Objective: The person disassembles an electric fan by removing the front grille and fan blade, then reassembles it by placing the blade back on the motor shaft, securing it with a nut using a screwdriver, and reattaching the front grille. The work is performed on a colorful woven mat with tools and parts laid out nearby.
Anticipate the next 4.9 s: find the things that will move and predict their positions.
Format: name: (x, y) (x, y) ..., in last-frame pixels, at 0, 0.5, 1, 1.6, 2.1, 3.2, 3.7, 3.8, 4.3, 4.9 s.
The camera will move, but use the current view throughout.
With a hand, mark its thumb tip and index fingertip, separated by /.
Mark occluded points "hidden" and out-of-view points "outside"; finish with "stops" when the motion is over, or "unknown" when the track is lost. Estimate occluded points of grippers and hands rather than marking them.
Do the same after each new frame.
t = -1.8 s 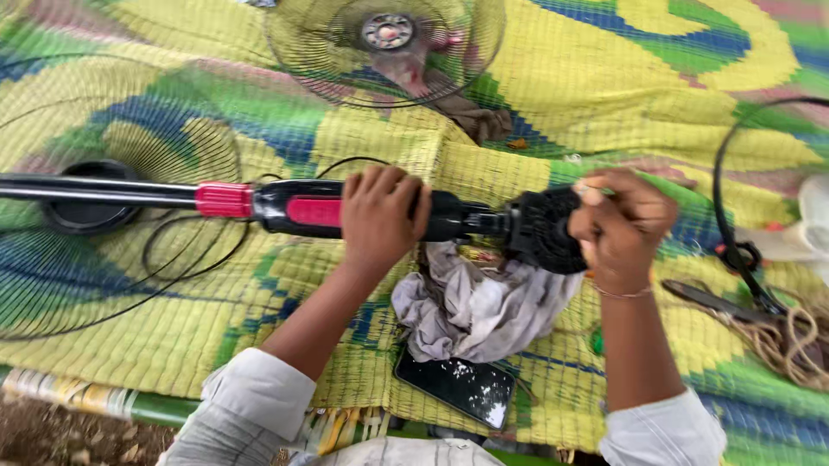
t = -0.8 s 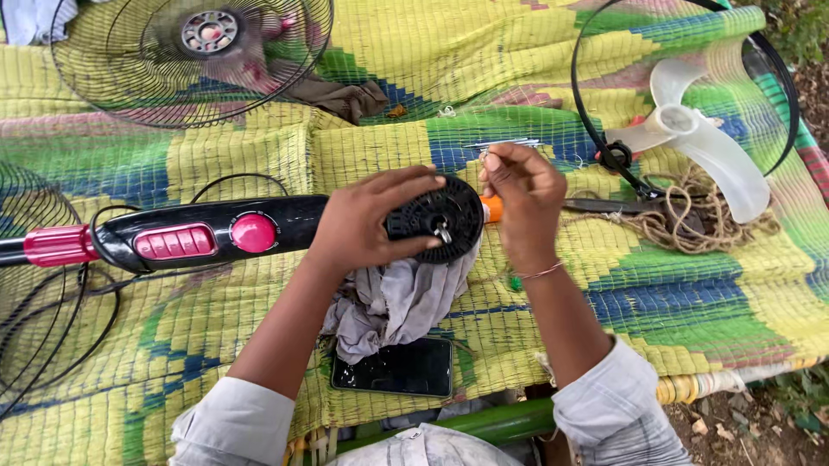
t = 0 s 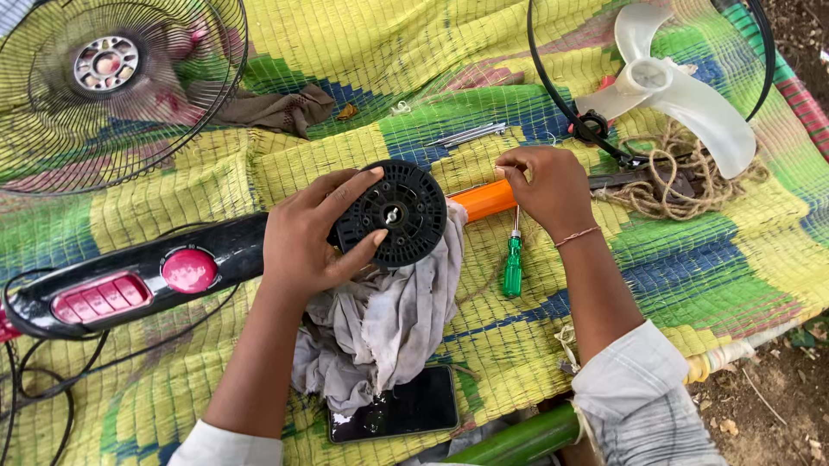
small silver screw: hidden hidden hidden hidden (530, 165) (412, 224) (409, 226) (410, 227) (409, 228) (435, 220)
left hand: (381, 233)/(375, 169) (381, 229)/(376, 167) (383, 230)/(378, 168) (385, 231)/(380, 169) (383, 230)/(378, 171) (409, 247)/(402, 214) (408, 245)/(399, 218) (407, 245)/(401, 219) (406, 241)/(399, 228) (412, 251)/(397, 221)
right hand: (499, 168)/(500, 162) (532, 158)/(532, 153) (531, 174)/(531, 164) (523, 182)/(525, 173) (535, 166)/(539, 158) (420, 231)/(426, 215) (418, 231)/(415, 219) (420, 232)/(420, 221) (426, 231)/(421, 219) (440, 228)/(441, 214)

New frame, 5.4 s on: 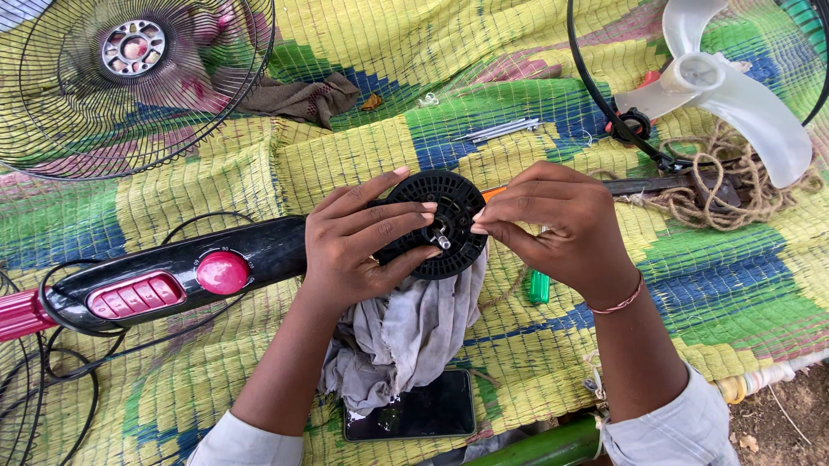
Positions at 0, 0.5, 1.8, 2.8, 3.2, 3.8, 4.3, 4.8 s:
black and pink pedestal fan body: (221, 272) (220, 272) (219, 273) (222, 273) (218, 278) (208, 280) (207, 274) (198, 273)
small silver screw: (473, 224) (459, 223) (460, 222) (447, 225) stops
right hand: (475, 231)/(482, 216) (461, 233)/(464, 214) (468, 230)/(473, 213) (578, 138)/(575, 131) (529, 142)/(537, 133) (544, 138)/(550, 128) (539, 139)/(544, 128) (489, 146)/(480, 153)

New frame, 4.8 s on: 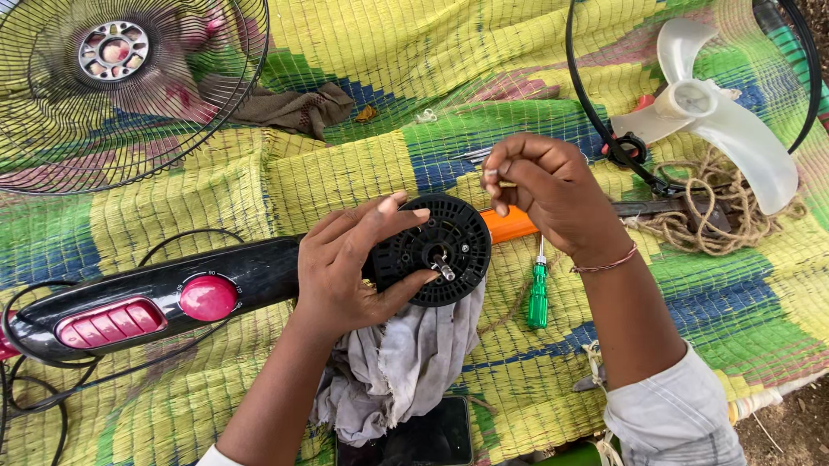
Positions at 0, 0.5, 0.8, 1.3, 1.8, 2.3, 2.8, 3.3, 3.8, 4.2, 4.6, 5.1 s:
black and pink pedestal fan body: (209, 298) (215, 298) (236, 299) (251, 289) (245, 285) (245, 283) (242, 291) (210, 302) (197, 296) (197, 292) (209, 292) (209, 294)
orange plastic case: (510, 224) (510, 224) (510, 224) (532, 279) (499, 244) (542, 290) stops
crumpled light grey cloth: (399, 359) (399, 359) (399, 359) (399, 359) (416, 352) (407, 355) (401, 361) stops
small silver screw: hidden hidden hidden hidden hidden hidden hidden (476, 221) (454, 209) (454, 201) (456, 200) (436, 222)
left hand: (441, 271)/(400, 201) (437, 271)/(397, 197) (430, 265)/(389, 197) (404, 263)/(368, 193) (405, 259)/(368, 187) (411, 257)/(372, 184) (412, 261)/(376, 189) (417, 268)/(378, 197) (425, 329)/(388, 182) (412, 298)/(392, 182) (412, 298)/(413, 212) (414, 302)/(400, 230)
right hand: (504, 164)/(495, 171) (511, 166)/(497, 158) (491, 189)/(492, 184) (489, 242)/(492, 230) (527, 324)/(516, 314) (501, 321)/(505, 286) (465, 244)/(459, 234) (480, 225)/(483, 214) (471, 210)/(463, 205) (472, 204)/(465, 199) (470, 198)/(461, 199) (446, 229)/(441, 214)

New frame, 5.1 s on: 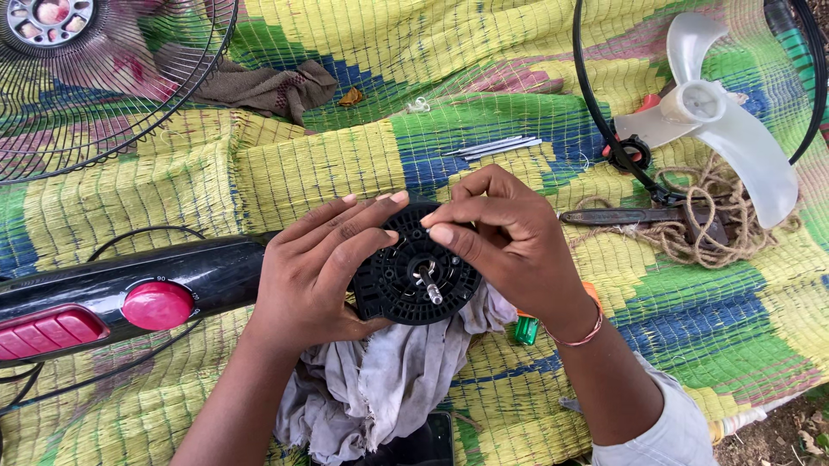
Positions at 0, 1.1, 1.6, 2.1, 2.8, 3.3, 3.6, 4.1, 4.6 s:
black and pink pedestal fan body: (158, 304) (147, 304) (146, 304) (148, 303) (148, 306) (146, 299) (149, 299) (139, 305) (138, 300)
small silver screw: (426, 230) (412, 229) stops
small silver screw: hidden hidden hidden (516, 254) (443, 290) (468, 250) (432, 297) (416, 301) (413, 300)
left hand: (397, 312)/(385, 236) (399, 314)/(380, 225) (410, 303)/(376, 221) (406, 302)/(375, 218) (397, 331)/(374, 189) (378, 318)/(402, 231) (401, 333)/(396, 220) (396, 339)/(383, 227) (395, 341)/(379, 230)
right hand: (436, 236)/(431, 219) (419, 239)/(428, 218) (521, 182)/(509, 148) (529, 242)/(547, 223) (463, 292)/(468, 285) (479, 256)/(495, 244) (455, 293)/(453, 291) (434, 301)/(437, 295) (423, 303)/(460, 293)

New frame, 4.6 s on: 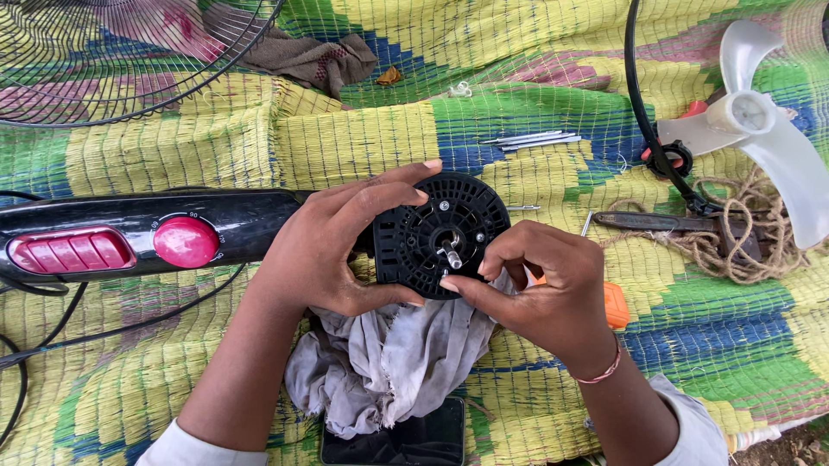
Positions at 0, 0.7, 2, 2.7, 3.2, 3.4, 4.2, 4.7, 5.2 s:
black and pink pedestal fan body: (185, 241) (190, 237) (194, 237) (181, 241) (184, 241) (181, 234) (190, 235) (189, 225) (184, 227)
green-handled screwdriver: (587, 225) (587, 225) (660, 220) (721, 167) (567, 100) (591, 110) (430, 126) (481, 83) (495, 94)
orange plastic case: (614, 304) (614, 304) (587, 272) (542, 257) stops
small silver screw: (444, 273) hidden (455, 254) stops
left hand: (423, 312)/(421, 197) (425, 303)/(428, 191) (433, 300)/(440, 186) (428, 307)/(435, 187) (428, 309)/(426, 169) (428, 308)/(429, 166) (429, 303)/(421, 161) (422, 265)/(408, 133) (563, 110)/(538, 35)
right hand: (453, 279)/(492, 271) (444, 268)/(486, 262) (703, 214)/(683, 206) (698, 160)/(656, 178) (483, 151)/(482, 114) (515, 156)/(510, 123) (435, 182)/(440, 163) (441, 162)/(466, 145) (465, 165)/(493, 132)

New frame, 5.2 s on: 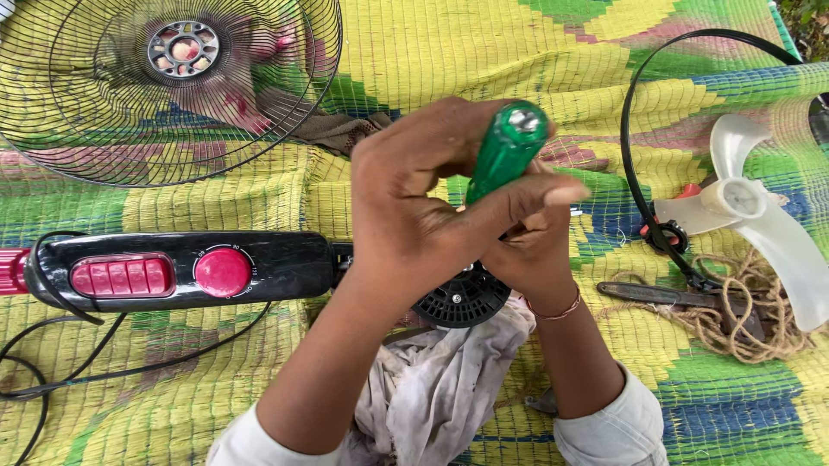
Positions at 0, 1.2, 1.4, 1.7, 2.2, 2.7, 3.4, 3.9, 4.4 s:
green-handled screwdriver: (492, 175) (521, 182) (488, 192) (491, 158) (486, 177) (536, 211) (499, 167) (507, 163) (517, 160)
left hand: (543, 191)/(524, 136) (494, 184)/(505, 145) (505, 210)/(490, 143) (479, 179)/(485, 122) (505, 208)/(489, 140) (476, 214)/(527, 181) (498, 209)/(514, 171) (490, 210)/(493, 217) (480, 209)/(510, 208)
right hand: (470, 228)/(494, 202) (464, 230)/(469, 197) (462, 229)/(468, 211) (458, 231)/(463, 216) (449, 242)/(473, 231) (481, 235)/(484, 213) (548, 229)/(561, 106) (510, 7)/(499, 165) (517, 164)/(536, 104)

